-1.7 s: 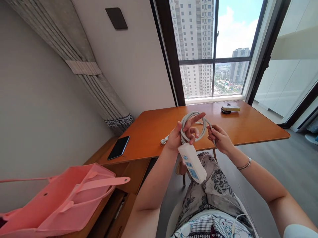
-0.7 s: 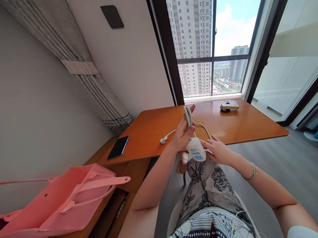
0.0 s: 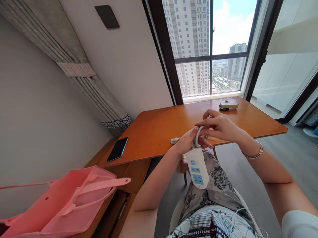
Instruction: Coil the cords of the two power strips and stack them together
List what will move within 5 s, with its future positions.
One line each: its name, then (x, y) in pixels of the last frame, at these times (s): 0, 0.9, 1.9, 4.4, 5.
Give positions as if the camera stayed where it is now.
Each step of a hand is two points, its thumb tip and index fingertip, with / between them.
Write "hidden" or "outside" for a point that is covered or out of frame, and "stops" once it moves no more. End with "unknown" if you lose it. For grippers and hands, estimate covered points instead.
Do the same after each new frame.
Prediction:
white power strip with blue sockets: (197, 168) (190, 170) (198, 152) (202, 165) (199, 171)
left hand: (196, 127)/(210, 134) (198, 140)/(201, 138) (206, 133)/(207, 126) (197, 127)/(210, 132) (199, 141)/(199, 135)
right hand: (200, 131)/(195, 127) (210, 126)/(206, 126) (209, 140)/(205, 140) (203, 140)/(200, 137) (212, 131)/(206, 129)

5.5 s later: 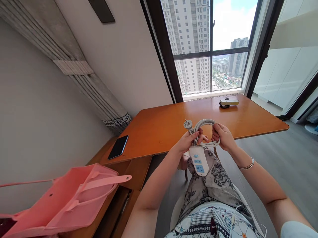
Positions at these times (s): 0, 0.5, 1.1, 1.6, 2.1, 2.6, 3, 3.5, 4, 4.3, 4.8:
white power strip with blue sockets: (199, 161) (203, 158) (209, 139) (214, 133) (220, 135) (217, 139) (216, 135) (212, 135) (205, 124) (215, 120) (236, 114)
left hand: (199, 133)/(201, 134) (207, 129)/(200, 130) (201, 128)/(197, 131) (201, 131)/(201, 134) (182, 133)/(207, 135) (202, 127)/(207, 141) (204, 132)/(204, 141) (212, 134)/(208, 135) (202, 122)/(200, 128) (212, 124)/(210, 127) (196, 129)/(195, 129)
right hand: (214, 123)/(215, 130) (221, 127)/(211, 126) (212, 141)/(215, 140) (215, 129)/(213, 131) (219, 131)/(217, 132) (214, 134)/(212, 137) (215, 129)/(212, 132) (207, 132)/(208, 133) (211, 125)/(211, 127) (219, 119)/(221, 123) (241, 112)/(242, 113)

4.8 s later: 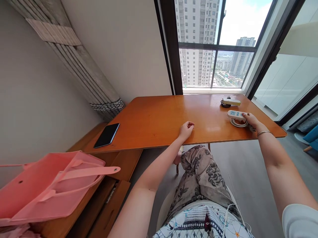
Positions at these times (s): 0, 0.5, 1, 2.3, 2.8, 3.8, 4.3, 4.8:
right hand: (242, 114)/(242, 115) (242, 113)/(247, 110) (208, 122)/(206, 118) (201, 126)/(204, 121) unknown

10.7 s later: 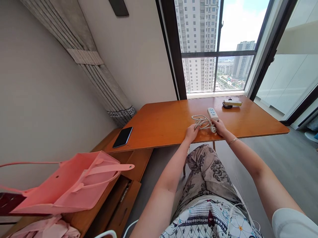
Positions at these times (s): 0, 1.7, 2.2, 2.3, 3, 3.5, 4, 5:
white power strip with blue sockets: (213, 114) hidden (256, 117) (257, 116) (256, 118) (256, 117) (258, 117) (261, 117)

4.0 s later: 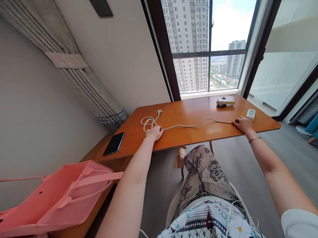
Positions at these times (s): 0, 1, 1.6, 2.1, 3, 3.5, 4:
left hand: (163, 129)/(163, 130) (147, 131)/(144, 128) (171, 132)/(170, 128) (164, 128)/(166, 129) (181, 127)/(183, 125) stops
right hand: (232, 121)/(235, 123) (236, 118)/(240, 119) (237, 119)/(240, 119) (238, 119)/(240, 119) (221, 109)/(223, 107) (219, 111)/(220, 109) (218, 112)/(221, 110)

